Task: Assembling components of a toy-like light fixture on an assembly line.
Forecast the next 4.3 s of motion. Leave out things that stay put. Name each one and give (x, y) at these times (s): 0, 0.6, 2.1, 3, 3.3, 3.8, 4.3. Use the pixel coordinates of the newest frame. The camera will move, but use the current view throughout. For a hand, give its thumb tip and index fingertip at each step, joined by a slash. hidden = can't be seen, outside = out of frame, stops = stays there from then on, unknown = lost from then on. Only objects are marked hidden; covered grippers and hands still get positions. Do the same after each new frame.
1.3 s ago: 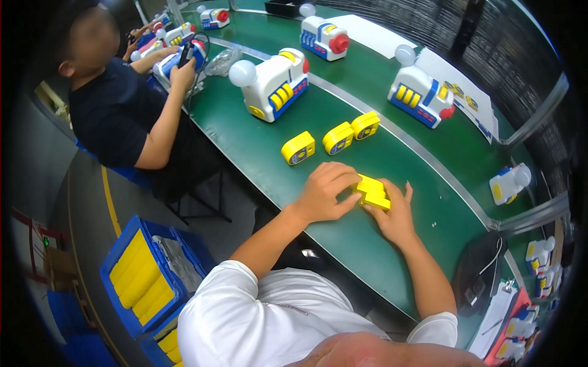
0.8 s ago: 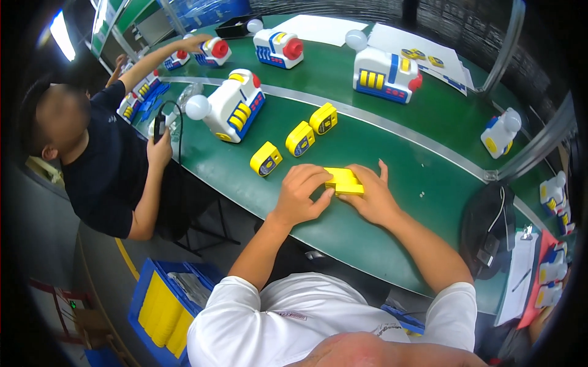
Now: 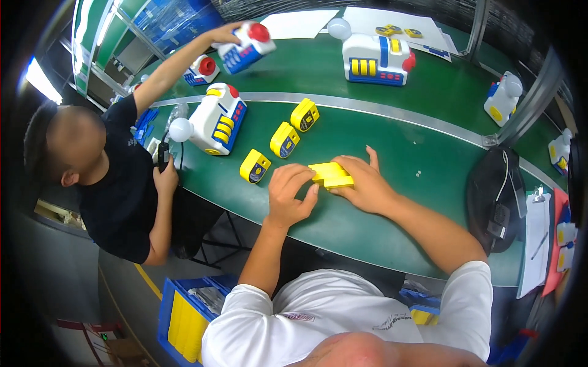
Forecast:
stack of three yellow plastic cartridges: (332, 175) (337, 176) (334, 195) (436, 138) (431, 141) (418, 136) (407, 130)
white and blue toy train lamp with bulb: (201, 71) (201, 71) (227, 62) (388, 96) (394, 118) (390, 118) (388, 117)
left hand: (316, 185)/(313, 174) (304, 162)/(302, 147) (217, 67)/(229, 49) (412, 76)/(387, 62) (419, 97)/(391, 86) (412, 95)/(391, 88) (409, 92)/(390, 91)
right hand: (335, 192)/(336, 161) (340, 193)/(340, 164) (345, 212)/(339, 178) (431, 160)/(445, 123) (429, 157)/(440, 127) (420, 154)/(426, 119) (414, 153)/(408, 113)

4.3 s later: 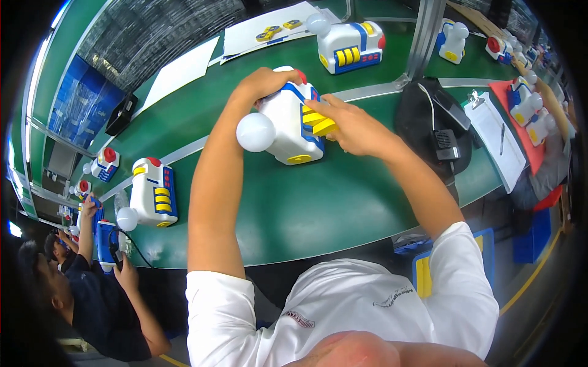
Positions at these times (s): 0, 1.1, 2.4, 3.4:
white and blue toy train lamp with bulb: (290, 121) (289, 114) (263, 102) (263, 102)
left hand: (304, 84)/(289, 91) (291, 70)/(273, 80) (222, 216)/(188, 210) (213, 222)/(187, 216)
right hand: (335, 135)/(311, 103) (279, 141)/(312, 92) (254, 169)/(224, 164) (251, 149)/(217, 143)

